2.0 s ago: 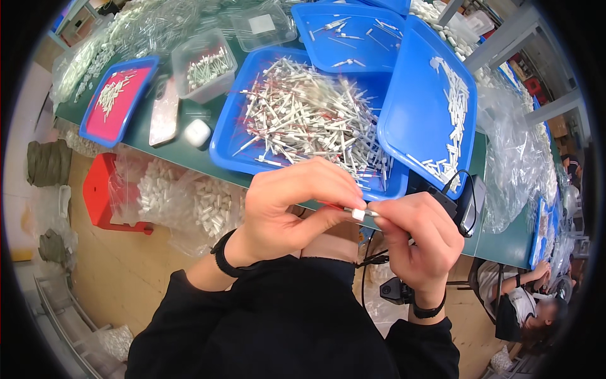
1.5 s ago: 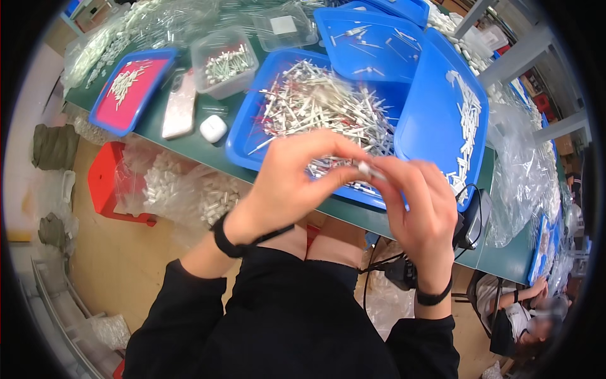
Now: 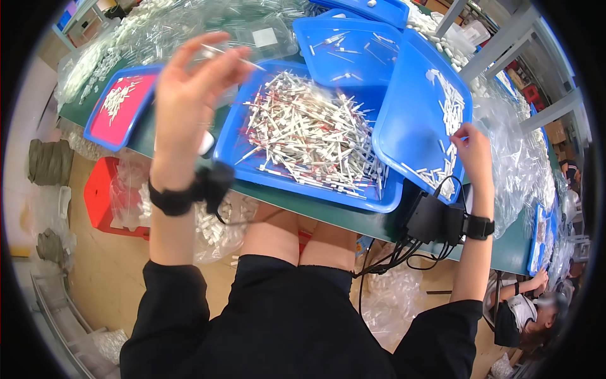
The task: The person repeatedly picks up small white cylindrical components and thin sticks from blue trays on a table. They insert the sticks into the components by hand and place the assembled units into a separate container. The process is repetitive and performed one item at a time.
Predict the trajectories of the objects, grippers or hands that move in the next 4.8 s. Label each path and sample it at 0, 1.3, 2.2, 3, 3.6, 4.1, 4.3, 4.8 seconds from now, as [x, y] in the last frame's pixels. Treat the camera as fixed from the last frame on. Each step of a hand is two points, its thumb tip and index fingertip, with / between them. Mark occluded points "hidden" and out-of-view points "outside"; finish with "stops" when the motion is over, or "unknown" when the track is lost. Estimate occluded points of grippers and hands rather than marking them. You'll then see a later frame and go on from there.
white stick with collar and red wire: [230, 57] [354, 185] [345, 175] hidden hidden hidden hidden hidden
small white tube: [454, 138] [390, 196] [361, 177] hidden hidden hidden hidden hidden
white stick with collar and red wire: hidden hidden hidden hidden [210, 81] [316, 181] [323, 186] [344, 182]
small white tube: hidden hidden hidden hidden [487, 132] [392, 189] [389, 196] [379, 191]
left hand: [227, 55]/[225, 36] [352, 199]/[357, 172] [330, 178]/[344, 165] [225, 80]/[216, 78] [234, 90]/[237, 81] [342, 191]/[339, 180] [347, 196]/[349, 187] [360, 197]/[368, 173]
right hand: [454, 139]/[459, 136] [389, 197]/[396, 193] [366, 181]/[367, 172] [446, 160]/[455, 158] [484, 135]/[479, 148] [387, 198]/[387, 196] [382, 203]/[383, 187] [381, 195]/[381, 187]

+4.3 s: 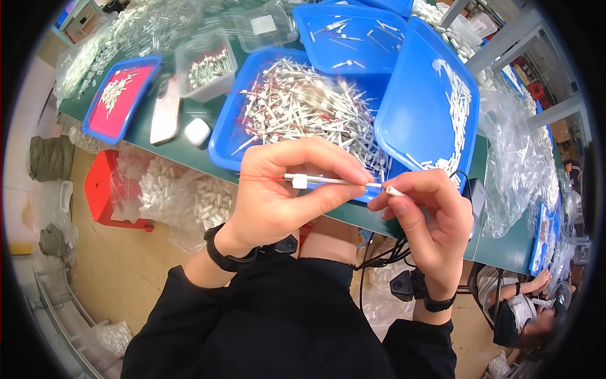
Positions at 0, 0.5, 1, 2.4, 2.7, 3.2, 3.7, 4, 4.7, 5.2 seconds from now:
white stick with collar and red wire: [324, 180] [346, 176] [359, 194] [346, 148] hidden hidden hidden hidden hidden hidden
small white tube: [394, 192] [384, 186] [376, 195] hidden hidden hidden hidden hidden hidden hidden
white stick with collar and red wire: hidden hidden hidden hidden hidden hidden [274, 50] [340, 130] [391, 187] [369, 181]
small white tube: hidden hidden hidden hidden hidden hidden [460, 138] [474, 137] [421, 193] [395, 184]
left hand: [350, 192]/[351, 182] [363, 193]/[372, 167] [347, 200]/[352, 188] [331, 152]/[337, 141] [252, 71]/[258, 57] [203, 60]/[200, 56] [269, 56]/[288, 46] [308, 135]/[332, 118] [355, 188]/[388, 176] [351, 181]/[368, 167]
right hand: [387, 200]/[388, 183] [386, 191]/[385, 182] [377, 195]/[380, 188] [363, 159]/[357, 130] [454, 120]/[462, 105] [454, 156]/[459, 153] [462, 145]/[463, 134] [487, 152]/[479, 136] [429, 199]/[427, 184] [403, 189]/[408, 176]

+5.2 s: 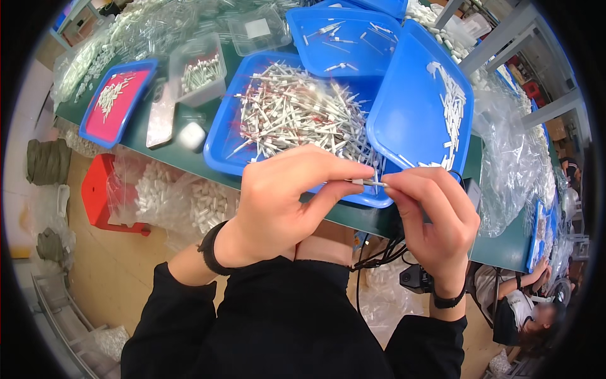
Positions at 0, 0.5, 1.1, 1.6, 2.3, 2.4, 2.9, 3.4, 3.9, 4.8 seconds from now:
white stick with collar and red wire: [362, 182] [372, 196] hidden hidden hidden hidden hidden hidden hidden hidden
small white tube: [387, 185] [382, 198] hidden hidden hidden hidden hidden hidden hidden hidden
white stick with collar and red wire: hidden hidden hidden [207, 64] [342, 169] [342, 169] [357, 179] [366, 188] [362, 188] hidden
small white tube: hidden hidden hidden [438, 148] [400, 184] [401, 186] [392, 183] [381, 189] [374, 192] hidden
left hand: [344, 183]/[360, 169] [347, 192]/[363, 188] [210, 68]/[206, 61] [202, 71]/[193, 68] [370, 181]/[363, 169] [370, 181]/[364, 169] [369, 188]/[375, 174] [354, 188]/[364, 178] [350, 189]/[360, 182] [206, 68]/[198, 65]
right hand: [396, 190]/[400, 176] [380, 198]/[384, 185] [449, 158]/[456, 154] [441, 150]/[445, 148] [402, 193]/[395, 175] [403, 193]/[395, 175] [405, 184]/[401, 172] [391, 190]/[389, 177] [381, 196]/[382, 180] [444, 158]/[447, 150]

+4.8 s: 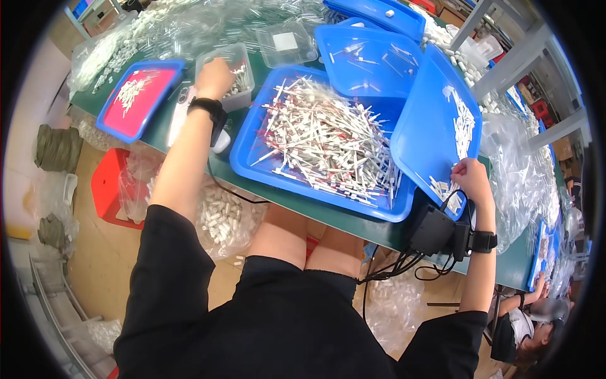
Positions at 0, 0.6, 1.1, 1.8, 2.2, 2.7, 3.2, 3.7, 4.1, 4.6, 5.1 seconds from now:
white stick with collar and red wire: hidden [286, 58] [391, 171] [393, 185] [394, 201] [345, 103] hidden hidden hidden hidden hidden
small white tube: hidden [492, 154] [428, 203] [419, 194] [405, 205] hidden hidden hidden hidden hidden hidden
white stick with collar and red wire: hidden hidden hidden hidden hidden hidden hidden hidden [219, 59] [380, 156] [410, 183]
small white tube: hidden hidden hidden hidden hidden hidden hidden [469, 156] [483, 157] [435, 197] [441, 211]
left hand: [231, 75]/[223, 71] [276, 56]/[278, 40] [395, 176]/[378, 152] [381, 186]/[388, 175] [382, 202]/[392, 192] [340, 120]/[335, 100] [233, 84]/[222, 75] [228, 81]/[222, 80] [226, 60]/[219, 61] [374, 153]/[371, 129] [408, 186]/[403, 166]
right hand: [454, 177]/[457, 170] [493, 160]/[491, 153] [426, 211]/[426, 194] [422, 197]/[427, 192] [410, 206]/[417, 197] [432, 159]/[450, 121] [454, 174]/[455, 168] [469, 162]/[470, 154] [485, 165]/[485, 159] [443, 207]/[438, 189] [442, 218]/[437, 200]

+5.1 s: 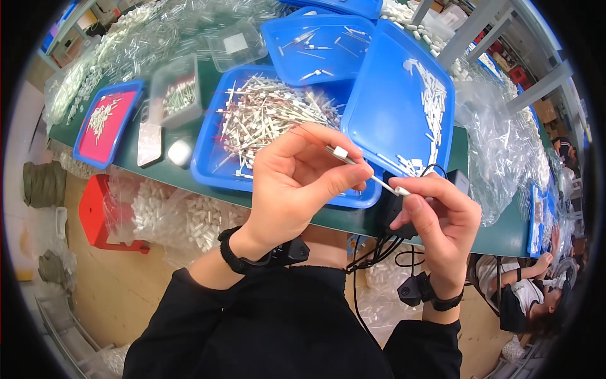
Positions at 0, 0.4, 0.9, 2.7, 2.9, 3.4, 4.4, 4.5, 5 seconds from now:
white stick with collar and red wire: [358, 167] [364, 178] [362, 187] hidden hidden hidden hidden hidden hidden
small white tube: [402, 191] [392, 189] [376, 188] hidden hidden hidden hidden hidden hidden
white stick with collar and red wire: hidden hidden hidden [175, 74] [164, 81] [255, 99] [366, 197] [366, 198] hidden
small white tube: hidden hidden hidden [432, 142] [455, 131] [449, 172] [380, 200] [379, 201] hidden
left hand: [356, 170]/[347, 149] [366, 184]/[365, 166] [344, 185]/[362, 175] [179, 79]/[174, 75] [175, 84]/[159, 73] [268, 115]/[260, 85] [348, 197]/[355, 193] [346, 198]/[355, 196] [295, 115]/[292, 93]
right hand: [406, 199]/[396, 180] [398, 193]/[393, 178] [378, 191]/[384, 182] [437, 142]/[442, 141] [454, 134]/[460, 130] [454, 181]/[446, 165] [382, 200]/[388, 195] [382, 201]/[388, 196] [360, 175]/[378, 128]

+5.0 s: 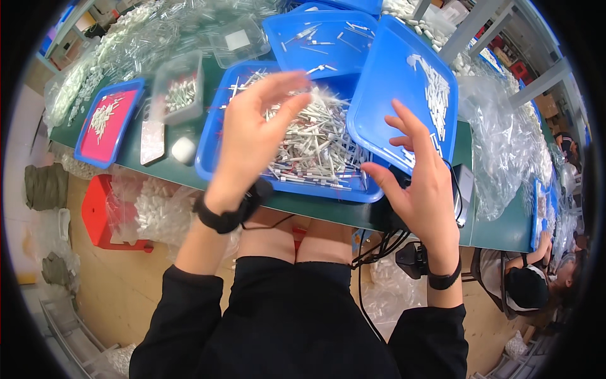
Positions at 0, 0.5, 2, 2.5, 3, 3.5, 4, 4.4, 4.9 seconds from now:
white stick with collar and red wire: hidden hidden hidden hidden hidden hidden [184, 60] hidden [359, 194]
small white tube: hidden hidden hidden hidden hidden [434, 131] [483, 109] [482, 161] [403, 197]
right hand: [368, 169]/[385, 122] [327, 183]/[333, 176] [342, 130]/[338, 119] [324, 125]/[322, 110] [449, 119]/[450, 109] [436, 133]/[440, 130] [484, 111]/[478, 125] [488, 164]/[470, 167] [407, 208]/[391, 180]

